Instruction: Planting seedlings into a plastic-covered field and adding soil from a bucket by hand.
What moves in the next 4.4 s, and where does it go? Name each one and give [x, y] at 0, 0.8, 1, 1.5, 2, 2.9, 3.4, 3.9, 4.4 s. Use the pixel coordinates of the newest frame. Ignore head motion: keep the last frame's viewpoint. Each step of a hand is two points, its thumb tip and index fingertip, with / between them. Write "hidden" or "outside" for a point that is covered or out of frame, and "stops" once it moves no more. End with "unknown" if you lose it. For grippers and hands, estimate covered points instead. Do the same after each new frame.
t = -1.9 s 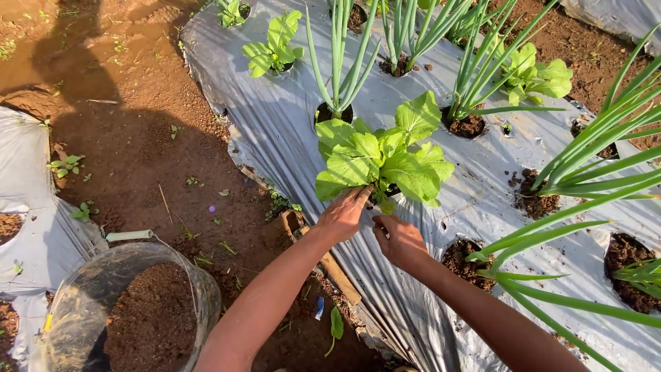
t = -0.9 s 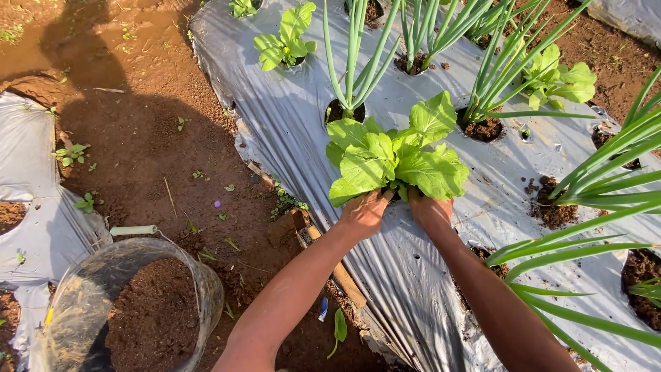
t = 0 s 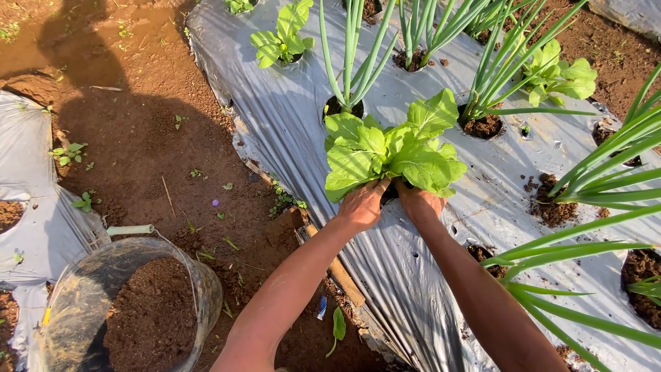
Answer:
left hand: [385, 212]/[388, 182] [387, 211]/[388, 180] [377, 213]/[387, 185] [349, 250]/[358, 233] [295, 340]/[292, 341] [156, 359]/[148, 356] [168, 353]/[165, 352] [160, 354]/[158, 348] [110, 335]/[107, 325]
right hand: [387, 199]/[398, 191] [387, 202]/[395, 194] [398, 203]/[407, 205] [352, 335]/[353, 318] [326, 287]/[327, 280] [174, 349]/[158, 330] [190, 343]/[178, 326] [177, 347]/[173, 332] [137, 324]/[146, 320]

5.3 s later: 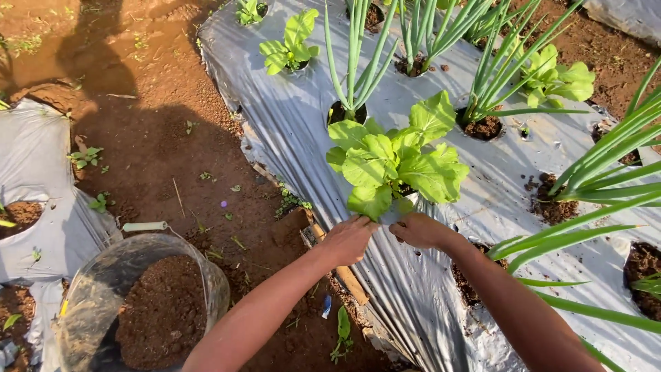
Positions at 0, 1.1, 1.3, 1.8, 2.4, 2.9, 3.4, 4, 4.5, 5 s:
small hand hoe with wooden handle: [324, 246] [324, 246] [324, 246] [324, 246] [321, 244] [291, 232] [269, 213] [292, 253] [280, 230] [278, 245]
left hand: [366, 237]/[376, 224] [380, 214]/[386, 199] [379, 211]/[385, 197] [357, 237]/[360, 223] [255, 308]/[262, 307] [253, 320]/[245, 310] [252, 320]/[243, 311] [257, 314]/[250, 306] stops
right hand: [391, 224]/[399, 242] [397, 205]/[396, 182] [395, 205]/[406, 207] [387, 216]/[390, 210] [336, 289]/[349, 272] [295, 257]/[314, 248] [275, 235]/[288, 238] [304, 280]/[317, 280] [288, 257]/[300, 258] [288, 269]/[301, 271]

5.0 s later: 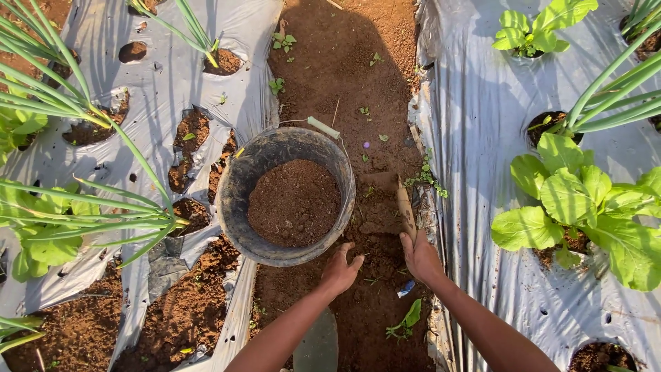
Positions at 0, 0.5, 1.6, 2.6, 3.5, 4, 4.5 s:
small hand hoe with wooden handle: [405, 209] [405, 206] [414, 220] [408, 214] [431, 215] stops
left hand: [360, 256]/[353, 245] [358, 252]/[351, 241] [369, 249]/[367, 228] [368, 247]/[362, 233] [368, 245]/[368, 235] [368, 249]/[367, 244] [367, 241]/[364, 236]
right hand: [403, 235]/[409, 244] [402, 234]/[408, 241] [414, 255]/[422, 257] [407, 241]/[412, 250] [423, 248]/[429, 254] [377, 238]/[392, 212] [365, 237]/[373, 220]

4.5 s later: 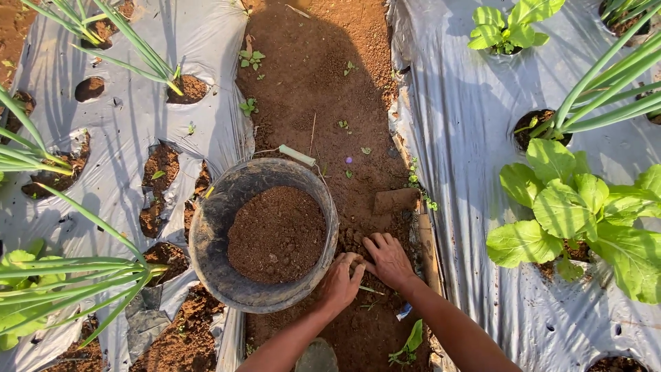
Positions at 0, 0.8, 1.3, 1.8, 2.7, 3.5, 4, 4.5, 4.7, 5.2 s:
left hand: [361, 267]/[358, 261] [389, 266]/[385, 256] [480, 290]/[478, 277] [529, 281]/[549, 260] [537, 273]/[550, 249] [537, 279]/[555, 254] [538, 290]/[560, 268] [540, 297]/[560, 273] [534, 298]/[554, 276] [477, 305]/[468, 305]
right hand: [359, 261]/[365, 242] [386, 249]/[395, 241] [496, 281]/[505, 291] [556, 249]/[562, 229] [571, 260]/[569, 247] [562, 261]/[570, 257] [573, 277]/[593, 264] [571, 267]/[582, 269] [569, 269]/[578, 274] [528, 278]/[532, 275]

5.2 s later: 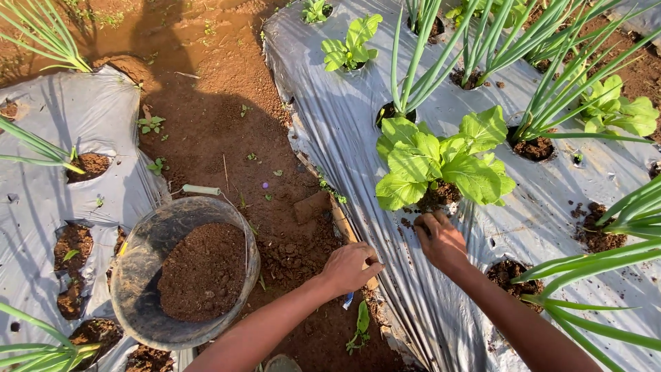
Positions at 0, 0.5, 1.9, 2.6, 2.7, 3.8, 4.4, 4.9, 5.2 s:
black bucket of soil: [186, 272] [186, 272] [170, 162] [150, 113] [155, 116] [152, 105] stops
small hand hoe with wooden handle: [343, 225] [342, 227] [254, 135] [250, 111] [247, 104] [258, 134] stops
left hand: [377, 261]/[373, 265] [285, 294]/[288, 287] [170, 216]/[165, 233] [147, 148]/[151, 169] [151, 155]/[168, 168] [149, 160]/[116, 144] [207, 34]/[205, 36] [174, 58]/[177, 67] [149, 64]/[158, 75]
right hand: [415, 229]/[417, 225] [350, 266]/[360, 251] [220, 160]/[250, 167] [225, 115]/[241, 126] [219, 109]/[241, 119] [198, 156]/[198, 143] [209, 151]/[207, 149] [189, 127]/[201, 128] [167, 110]/[172, 113]

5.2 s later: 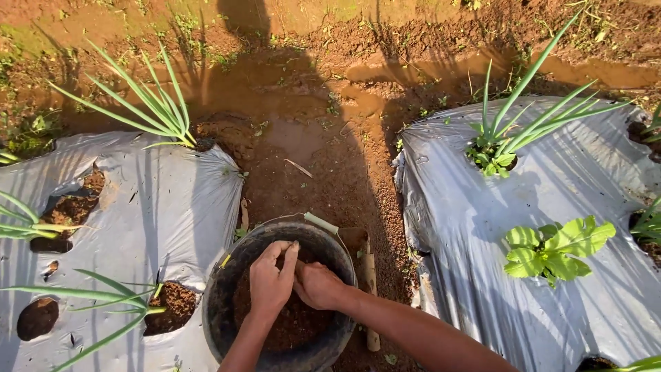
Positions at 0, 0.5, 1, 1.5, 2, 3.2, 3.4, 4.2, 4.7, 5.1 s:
left hand: [295, 247]/[297, 250] [290, 255]/[295, 256] [282, 260]/[282, 257] [282, 262]/[280, 257] [280, 262]/[279, 256] [330, 243]/[327, 239] [391, 247]/[386, 245] outside/[566, 370] outside outside
right hand: [289, 280]/[292, 277] [306, 272]/[311, 270] [291, 281]/[300, 279] [307, 290]/[299, 283] [298, 291]/[301, 293] [315, 257]/[325, 273] [379, 263]/[373, 265] outside outside outside

